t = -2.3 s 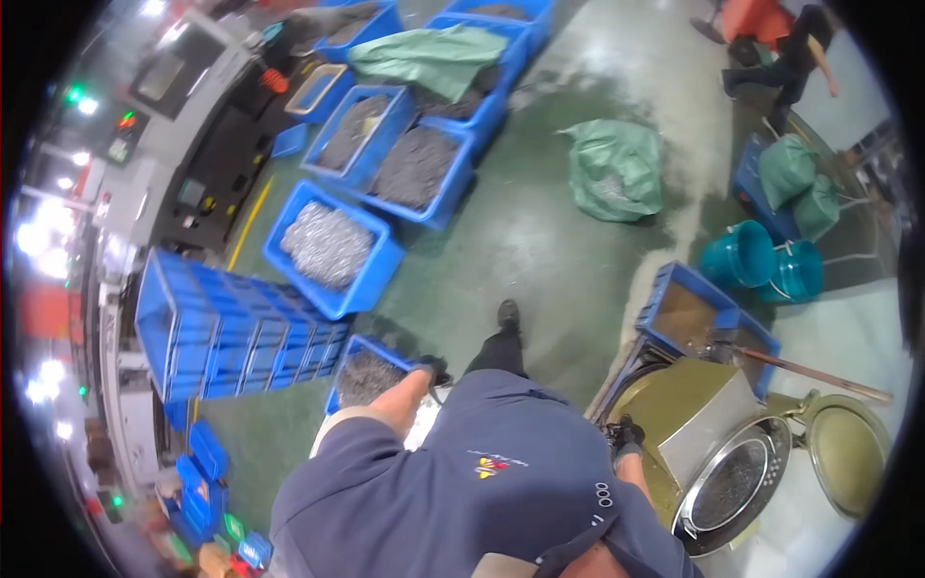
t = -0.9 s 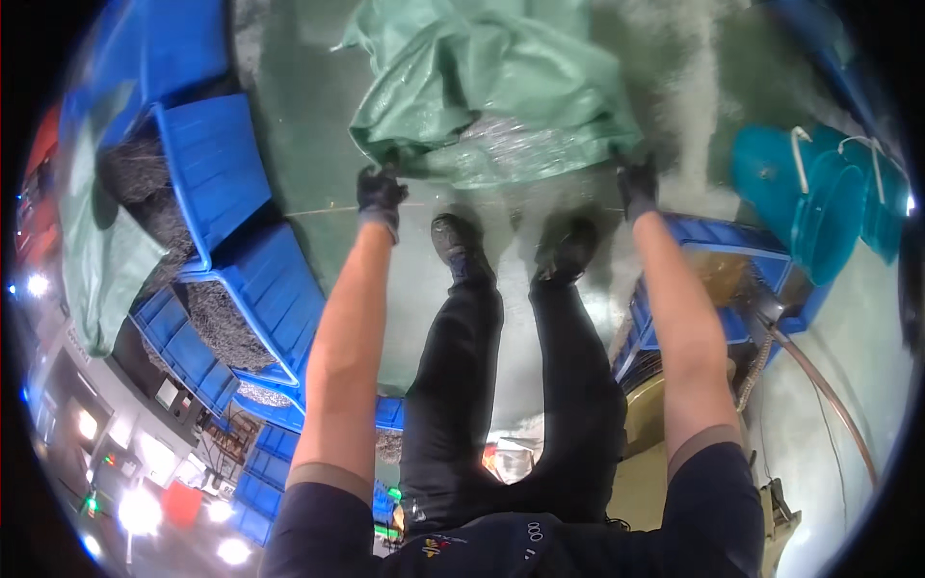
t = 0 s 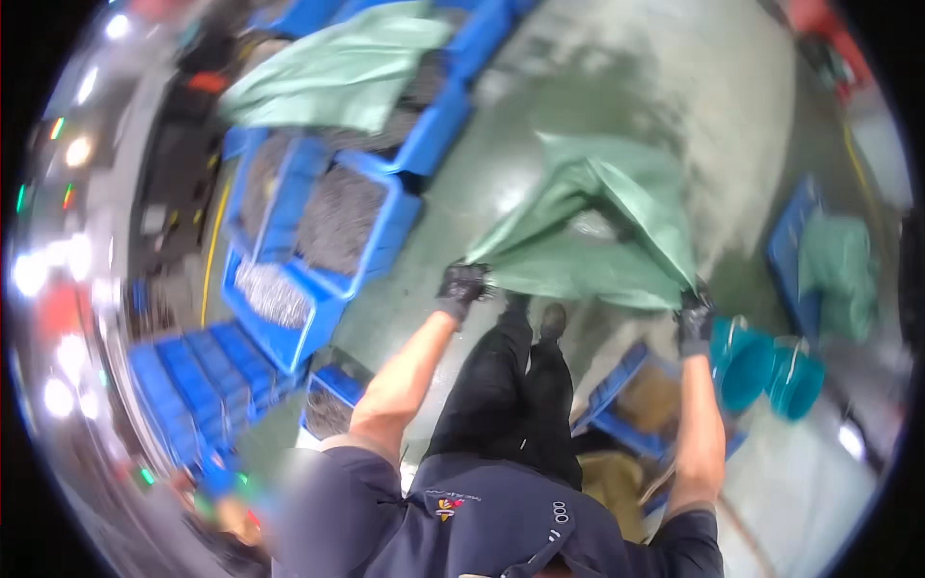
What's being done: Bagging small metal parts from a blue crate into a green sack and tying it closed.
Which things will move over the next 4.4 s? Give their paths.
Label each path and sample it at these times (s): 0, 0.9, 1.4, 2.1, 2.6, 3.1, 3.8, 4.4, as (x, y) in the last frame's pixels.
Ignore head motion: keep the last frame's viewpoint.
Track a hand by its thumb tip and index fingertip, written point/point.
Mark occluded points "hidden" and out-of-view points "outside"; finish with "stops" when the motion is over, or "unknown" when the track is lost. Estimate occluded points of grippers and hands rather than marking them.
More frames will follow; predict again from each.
green woven sack: (600, 228) (333, 447) (362, 445) (414, 430) (417, 473) (384, 475) (422, 482) (371, 461)
large blue plastic tub: (282, 311) (282, 311) (282, 311) (303, 313) (330, 363) (313, 395) stops
left hand: (476, 276)/(479, 271) (349, 491)/(342, 487) (401, 530)/(398, 529) (420, 549)/(415, 551) (437, 569)/(422, 565) (387, 528)/(379, 522) (418, 526)/(411, 519) (357, 483)/(349, 474)
right hand: (681, 288)/(682, 277) (365, 410)/(366, 400) (340, 348)/(345, 344) (337, 313)/(336, 311) (398, 381)/(389, 364) (399, 436)/(391, 433) (406, 433)/(416, 432) (338, 420)/(351, 422)

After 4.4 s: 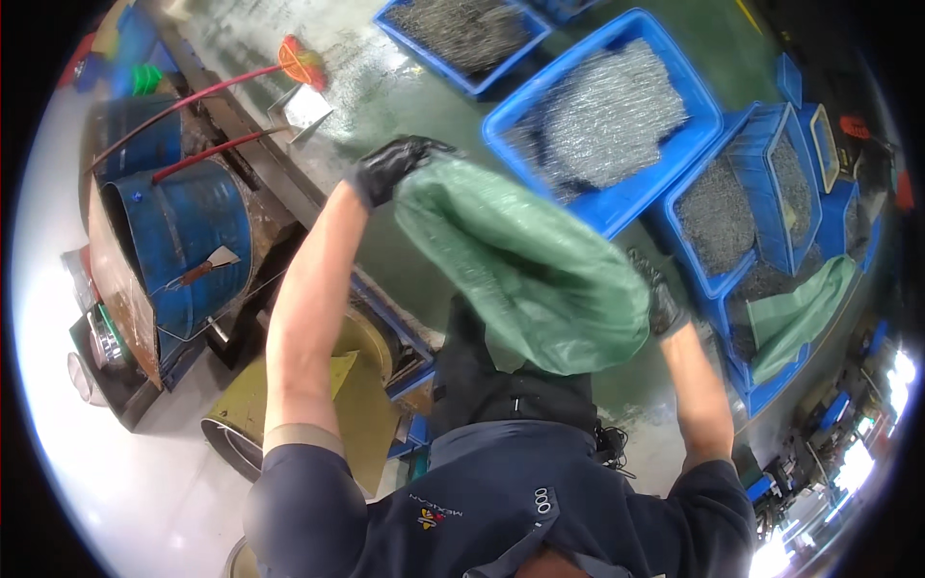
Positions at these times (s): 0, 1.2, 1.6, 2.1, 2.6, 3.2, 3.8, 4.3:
green woven sack: (523, 267) (538, 203) (538, 226) (529, 231) (538, 238) (541, 263) (551, 217) (552, 206)
left hand: (431, 172)/(447, 150) (445, 231)/(456, 224) (496, 215)/(492, 198) (452, 200)/(460, 189) (491, 271)/(479, 255) (502, 292)/(506, 281) (487, 211)/(494, 204) (531, 200)/(513, 175)
right hand: (621, 264)/(597, 259) (600, 200)/(596, 176) (621, 262)/(633, 230) (589, 320)/(579, 298) (580, 316)/(580, 305) (603, 287)/(597, 275) (569, 179)/(569, 159) (546, 176)/(544, 170)

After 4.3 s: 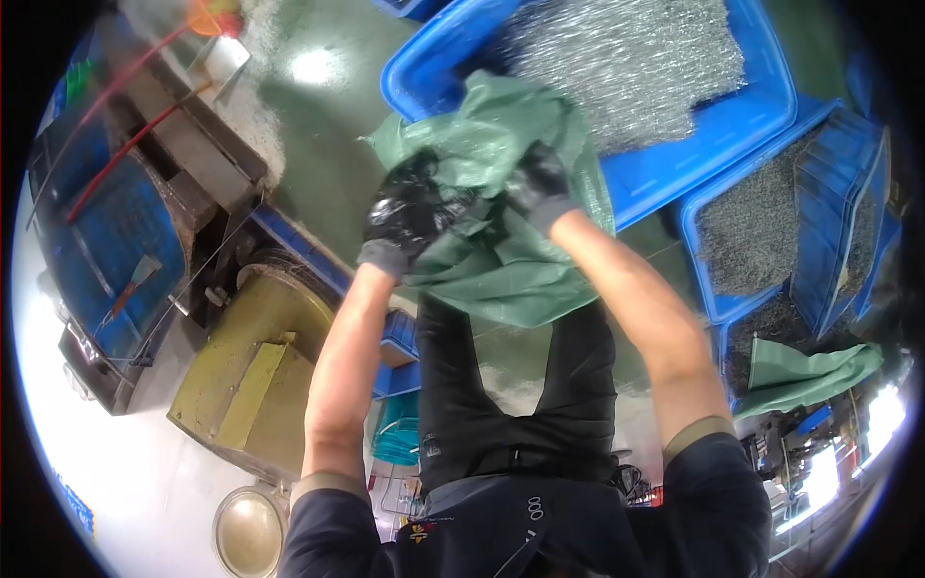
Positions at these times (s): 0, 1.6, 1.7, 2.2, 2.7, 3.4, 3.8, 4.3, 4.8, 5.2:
green woven sack: (499, 202) (495, 195) (501, 194) (491, 207) (465, 228) (453, 227) (451, 246) (443, 245) (402, 229) (434, 251)
clump of silver metal shavings: hidden (611, 70) (618, 70) (570, 75) (538, 127) (516, 152) (518, 163) (506, 161) (489, 182) (500, 158)
left hand: (459, 199)/(434, 157) (384, 208)/(384, 189) (389, 202)/(388, 181) (380, 149)/(395, 153) (406, 125)/(410, 117) (376, 144)/(388, 139) (382, 144)/(388, 138) (355, 162)/(364, 152) (350, 159)/(360, 147) (395, 206)/(400, 188)
right hand: (496, 151)/(498, 138) (677, 65)/(655, 62) (685, 73)/(664, 66) (607, 173)/(594, 126) (535, 195)/(529, 178) (530, 46)/(509, 56) (510, 158)/(499, 107) (540, 98)/(520, 91) (513, 232)/(511, 183) (433, 211)/(423, 187)

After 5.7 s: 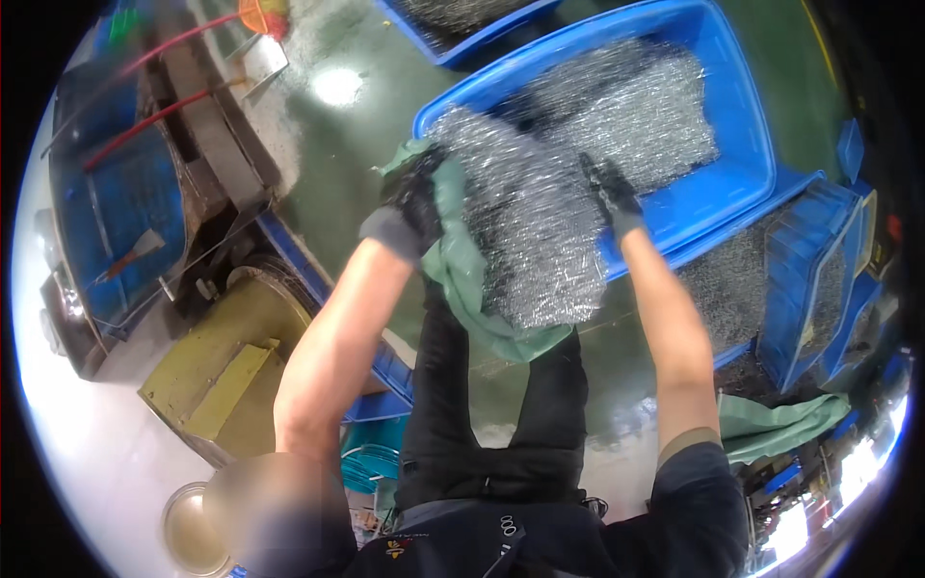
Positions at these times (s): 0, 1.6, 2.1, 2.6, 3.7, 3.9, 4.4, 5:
green woven sack: (462, 267) (443, 294) (473, 270) (457, 262) (420, 315) (451, 297) (475, 276) (528, 217)
clump of silver metal shavings: (528, 224) (485, 268) (492, 239) (468, 284) (393, 361) (411, 341) (428, 304) hidden
left hand: (440, 155)/(450, 150) (434, 229)/(440, 213) (417, 317)/(442, 285) (384, 243)/(405, 232) (310, 337)/(317, 313) (330, 308)/(336, 293) (391, 259)/(396, 251) (469, 213)/(463, 189)
right hand: (594, 185)/(586, 161) (450, 287)/(445, 256) (442, 259)/(441, 252) (518, 263)/(519, 236) (576, 294)/(566, 271) (644, 233)/(619, 228) (534, 242)/(546, 215) (675, 125)/(685, 104)

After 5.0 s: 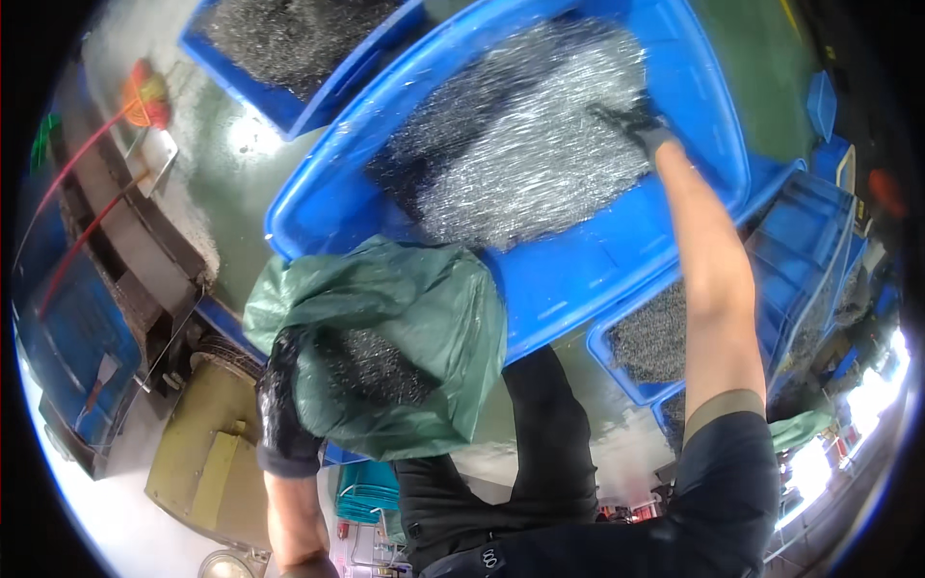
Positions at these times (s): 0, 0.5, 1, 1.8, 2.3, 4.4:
green woven sack: (390, 344) (385, 350) (340, 373) (295, 360) (267, 423) (317, 350)
clump of silver metal shavings: (528, 152) (532, 157) (467, 274) (366, 327) (411, 346) (408, 297)
left hand: (318, 368)/(311, 332) (312, 346)/(312, 319) (286, 290)/(304, 275) (318, 407)/(314, 388) (349, 468)/(340, 432) (354, 338)/(345, 319)
right hand: (601, 128)/(614, 94) (585, 182)/(601, 151) (536, 337)/(538, 293) (438, 358)/(407, 327) (336, 407)/(322, 371) (512, 245)/(491, 248)

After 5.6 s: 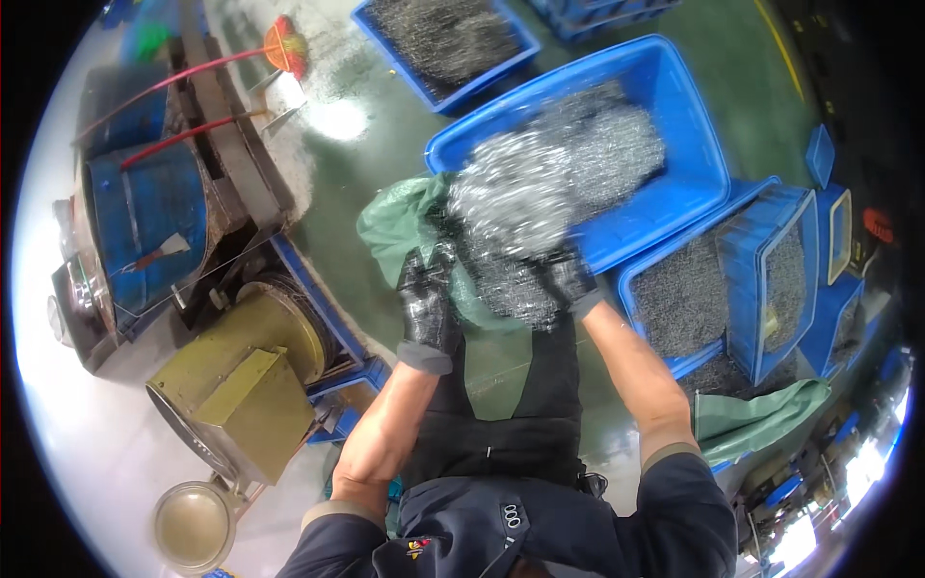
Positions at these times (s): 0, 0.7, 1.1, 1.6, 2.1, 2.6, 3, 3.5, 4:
green woven sack: (419, 243) (424, 251) (416, 252) (439, 233) (413, 250) (409, 276) (397, 286) (418, 285) (414, 272)
clump of silver metal shavings: (509, 217) (499, 199) (496, 231) (520, 228) (488, 227) (481, 250) (456, 260) (456, 257) (461, 243)
left hand: (443, 259)/(438, 244) (498, 230)/(495, 209) (470, 249)/(477, 222) (479, 235)/(483, 225) (423, 280)/(423, 266) (436, 353)/(437, 328) (391, 349)/(392, 335) (405, 335)/(403, 326) (438, 351)/(442, 334)
right hand: (544, 248)/(529, 224) (505, 247)/(499, 240) (575, 211)/(575, 197) (558, 210)/(540, 210) (492, 272)/(484, 243) (407, 281)/(396, 274) (481, 280)/(468, 266) (489, 200)/(482, 185) (412, 271)/(400, 256)

